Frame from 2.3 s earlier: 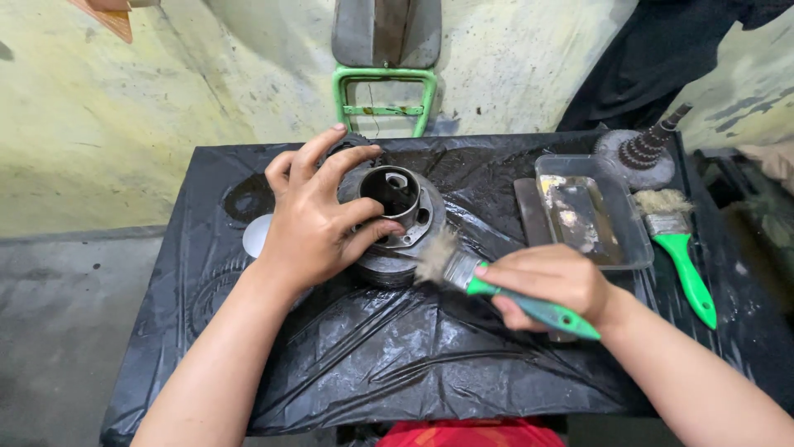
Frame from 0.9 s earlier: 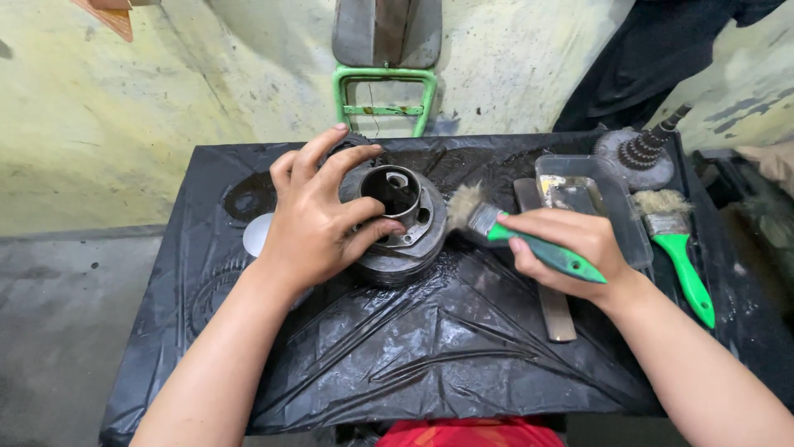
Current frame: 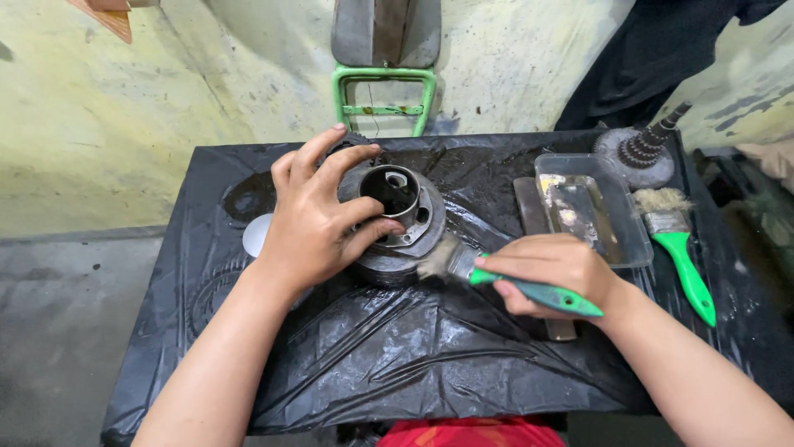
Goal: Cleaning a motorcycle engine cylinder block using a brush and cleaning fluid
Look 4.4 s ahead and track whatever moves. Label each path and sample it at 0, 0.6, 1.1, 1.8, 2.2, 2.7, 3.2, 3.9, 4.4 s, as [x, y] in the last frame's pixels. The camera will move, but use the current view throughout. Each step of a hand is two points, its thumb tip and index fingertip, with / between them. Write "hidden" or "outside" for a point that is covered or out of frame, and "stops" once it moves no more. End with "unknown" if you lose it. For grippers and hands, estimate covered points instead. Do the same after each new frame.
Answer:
green-handled paintbrush: [506, 282] [515, 259] [507, 276] [502, 290] [497, 295] [504, 282] [508, 277] [492, 308] [491, 308]
right hand: [497, 282]/[480, 266] [505, 262]/[491, 244] [498, 277]/[483, 258] [488, 290]/[473, 272] [485, 297]/[469, 277] [491, 281]/[479, 264] [494, 278]/[483, 259] [480, 311]/[461, 293] [477, 312]/[460, 293]

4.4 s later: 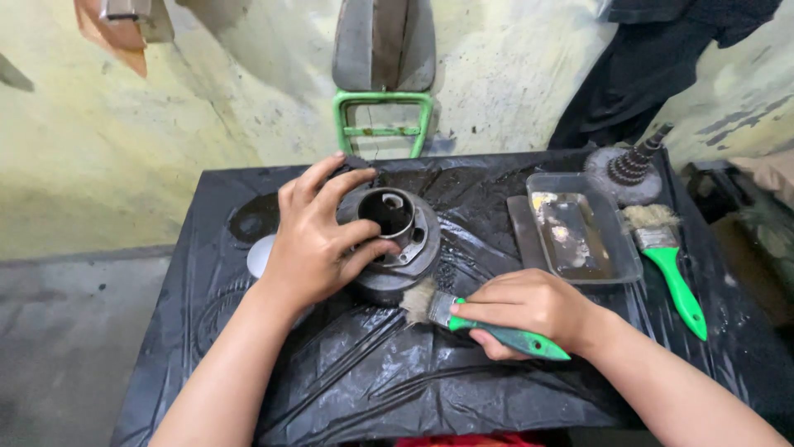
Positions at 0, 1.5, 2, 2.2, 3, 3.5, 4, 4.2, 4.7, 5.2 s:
green-handled paintbrush: [484, 325] [500, 288] [499, 296] [488, 317] [493, 319] [487, 326] [487, 320] [500, 297] [496, 308] [485, 323]
right hand: [471, 329]/[454, 311] [487, 291]/[478, 270] [489, 298]/[474, 276] [474, 323]/[459, 301] [483, 323]/[467, 300] [478, 329]/[461, 305] [475, 324]/[461, 299] [490, 296]/[476, 275] [483, 310]/[468, 285] [476, 329]/[460, 303]

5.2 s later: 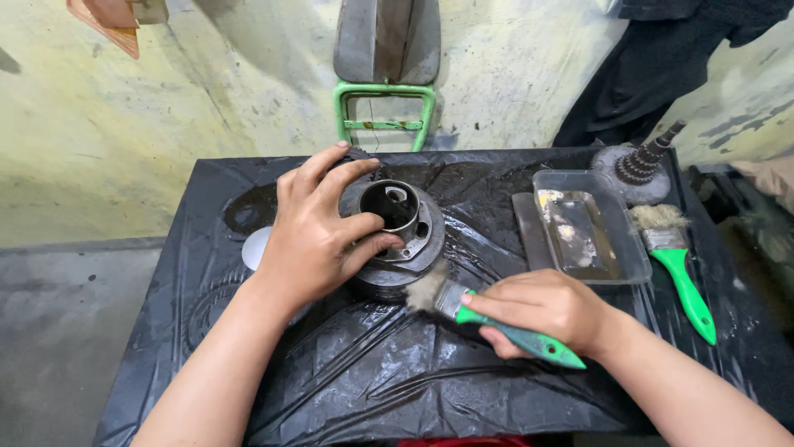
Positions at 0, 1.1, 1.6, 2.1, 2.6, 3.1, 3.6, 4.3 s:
green-handled paintbrush: [491, 323] [524, 272] [514, 306] [506, 314] [507, 309] [512, 289] [501, 315] [515, 274]
right hand: [481, 329]/[466, 301] [517, 271]/[507, 249] [505, 311]/[489, 283] [496, 317]/[482, 291] [496, 311]/[482, 285] [500, 287]/[490, 267] [492, 320]/[478, 290] [508, 272]/[494, 251]

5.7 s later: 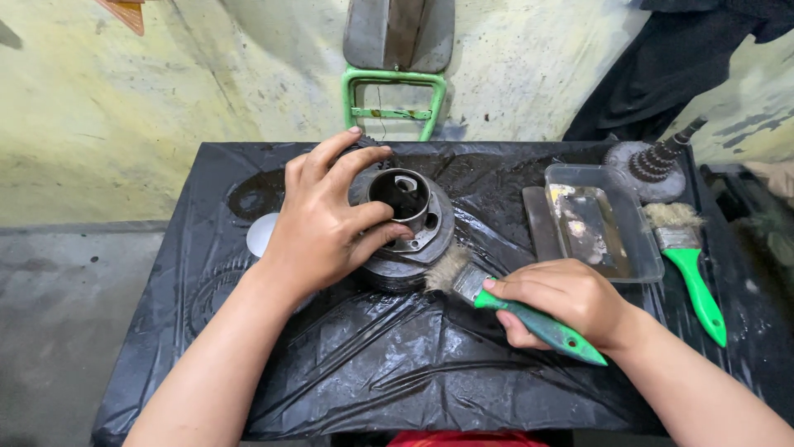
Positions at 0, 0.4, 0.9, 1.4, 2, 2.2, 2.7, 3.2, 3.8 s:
green-handled paintbrush: [510, 309] [492, 334] [507, 308] [507, 309] [519, 275] [512, 291] [520, 277] [521, 275] [516, 283]
right hand: [500, 310]/[492, 289] [482, 336]/[470, 313] [497, 307]/[483, 289] [497, 309]/[487, 289] [513, 278]/[502, 254] [503, 295]/[495, 273] [513, 278]/[502, 258] [514, 277]/[502, 256] [506, 282]/[499, 266]

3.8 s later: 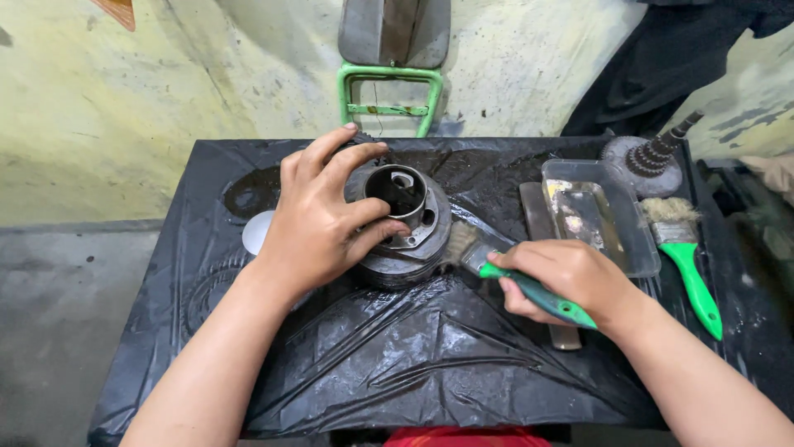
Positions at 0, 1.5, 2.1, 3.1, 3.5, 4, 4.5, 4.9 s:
green-handled paintbrush: [514, 279] [508, 291] [513, 286] [638, 189] [642, 187] [530, 267] [512, 289] [506, 288]
left hand: [410, 227]/[384, 220] [411, 229]/[387, 220] [411, 228]/[387, 218] [411, 229]/[387, 220] [412, 227]/[386, 220] [405, 235]/[391, 189] [393, 213]/[377, 201] [391, 230]/[391, 192]
right hand: [504, 279]/[496, 263] [492, 296]/[490, 280] [498, 295]/[506, 278] [619, 175]/[648, 183] [631, 165]/[659, 179] [525, 290]/[525, 265] [511, 303]/[499, 286] [503, 306]/[494, 277]

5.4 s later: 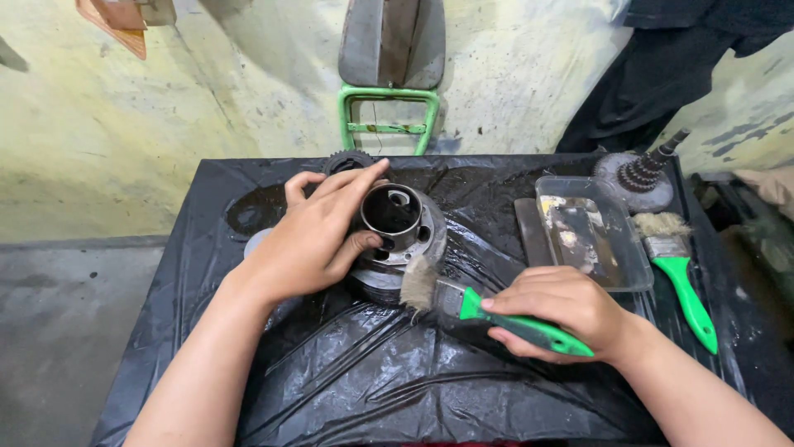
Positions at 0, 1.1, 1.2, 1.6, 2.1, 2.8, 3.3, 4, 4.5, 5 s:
green-handled paintbrush: [493, 315] [523, 295] [514, 317] [514, 317] [511, 321] [527, 291] [519, 271] [532, 285] [532, 301] [520, 319]
metal engine cylinder block: [391, 245] [393, 262] [393, 264] stops
left hand: [379, 240]/[384, 164] [426, 289]/[363, 174] [408, 287]/[368, 174] [388, 279]/[371, 168] [395, 277]/[379, 188] [376, 271]/[375, 165] [382, 273]/[391, 204] [379, 280]/[388, 204] [395, 284]/[394, 205] [395, 277]/[392, 201]
right hand: [492, 333]/[485, 308] [518, 301]/[517, 292] [513, 330]/[510, 316] [515, 328]/[505, 311] [508, 336]/[499, 321] [515, 305]/[505, 284] [508, 284]/[499, 261] [522, 297]/[514, 283] [523, 315]/[530, 304] [515, 334]/[500, 324]

